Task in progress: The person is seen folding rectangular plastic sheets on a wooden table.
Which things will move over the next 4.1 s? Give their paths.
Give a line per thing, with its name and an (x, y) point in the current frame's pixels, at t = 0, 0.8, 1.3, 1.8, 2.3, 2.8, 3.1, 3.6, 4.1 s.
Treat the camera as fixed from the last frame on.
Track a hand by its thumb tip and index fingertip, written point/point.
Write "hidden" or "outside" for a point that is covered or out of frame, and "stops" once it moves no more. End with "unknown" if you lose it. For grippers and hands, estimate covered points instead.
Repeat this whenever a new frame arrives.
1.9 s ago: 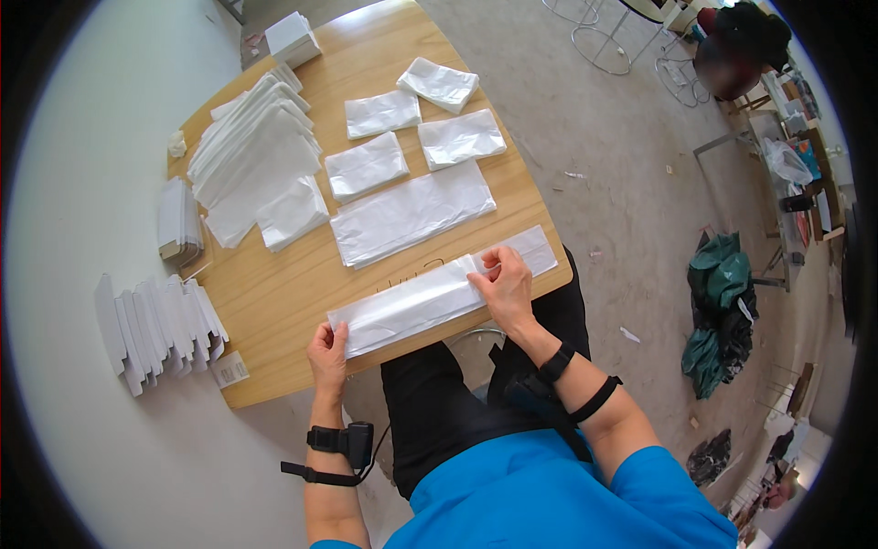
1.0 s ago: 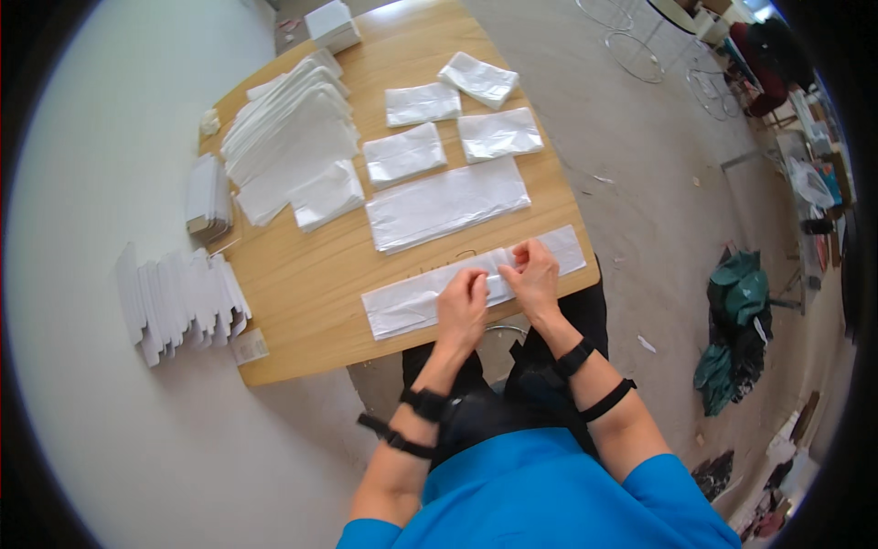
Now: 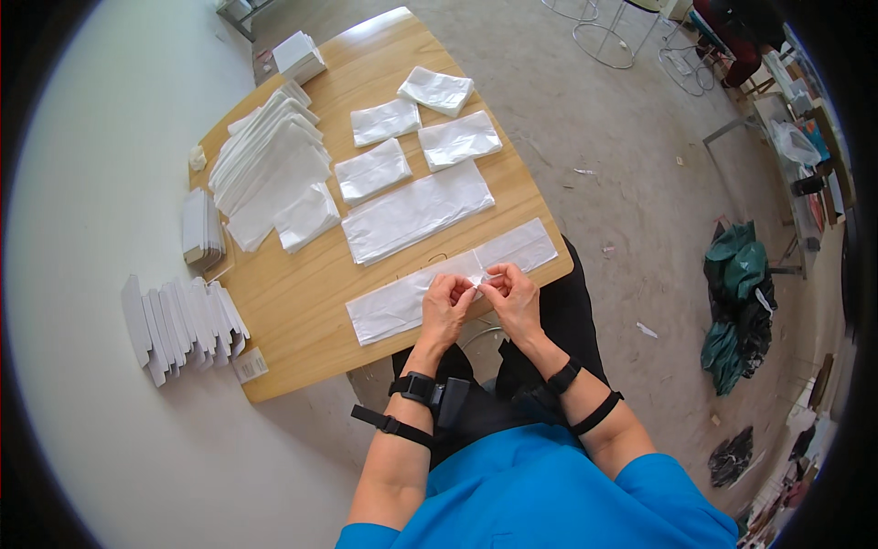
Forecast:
long white plastic sheet strip: (453, 279) (454, 279) (453, 277) (451, 284) (427, 296) (434, 291) (432, 294) (426, 294) (401, 310)
left hand: (474, 290)/(470, 288) (464, 290)/(460, 293) (459, 288)/(454, 289) (417, 294)/(418, 296) (370, 330)/(365, 324) (467, 277)/(464, 267) (475, 279)/(466, 266) (487, 286)/(475, 257) (435, 282)/(421, 271)
right hand: (484, 285)/(492, 272) (482, 280)/(494, 263) (481, 286)/(473, 277) (491, 273)/(486, 260) (494, 270)/(489, 259) (551, 241)/(562, 234) (547, 246)/(554, 244) (531, 250)/(540, 235) (446, 302)/(447, 291)

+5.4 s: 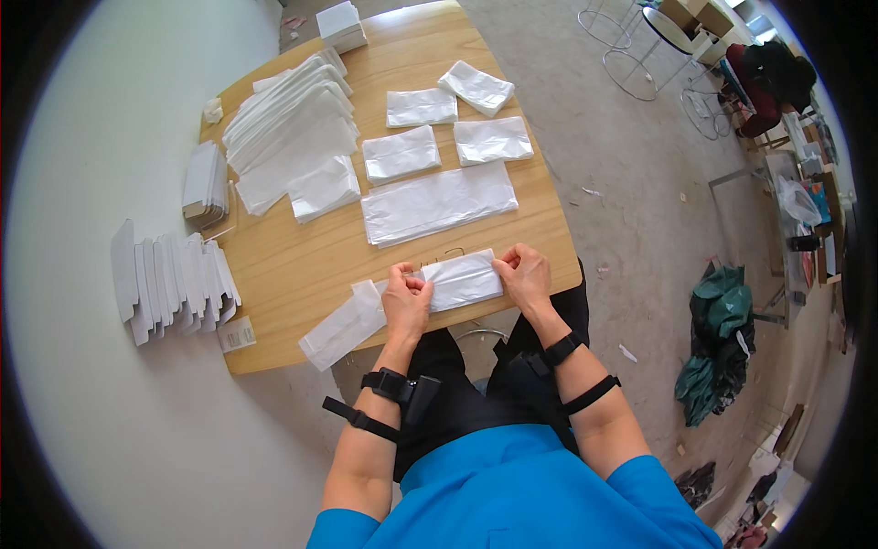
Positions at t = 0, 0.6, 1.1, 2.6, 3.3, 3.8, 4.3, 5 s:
long white plastic sheet strip: (409, 295) (405, 295) (405, 295) (394, 296) (453, 287) (475, 278) stops
left hand: (429, 282)/(412, 269) (432, 283)/(414, 273) (451, 279)/(450, 279) (333, 348)/(340, 358) (428, 321)/(396, 278) (438, 324)/(417, 278) (438, 326)/(422, 283) unknown
right hand: (497, 262)/(507, 262) (496, 263)/(508, 265) (498, 264)/(511, 266) (450, 309)/(449, 306) (520, 260)/(516, 267) (548, 249)/(544, 255) (551, 249)/(548, 255) (488, 276)/(486, 262)

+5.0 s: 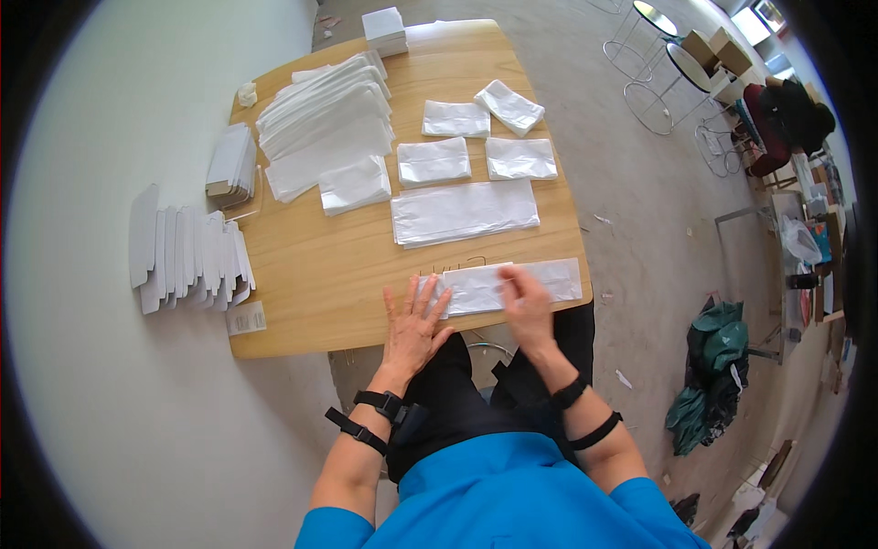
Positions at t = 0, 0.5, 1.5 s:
right hand: (507, 286)/(507, 273) (479, 284)/(472, 279) (478, 284)/(472, 278)

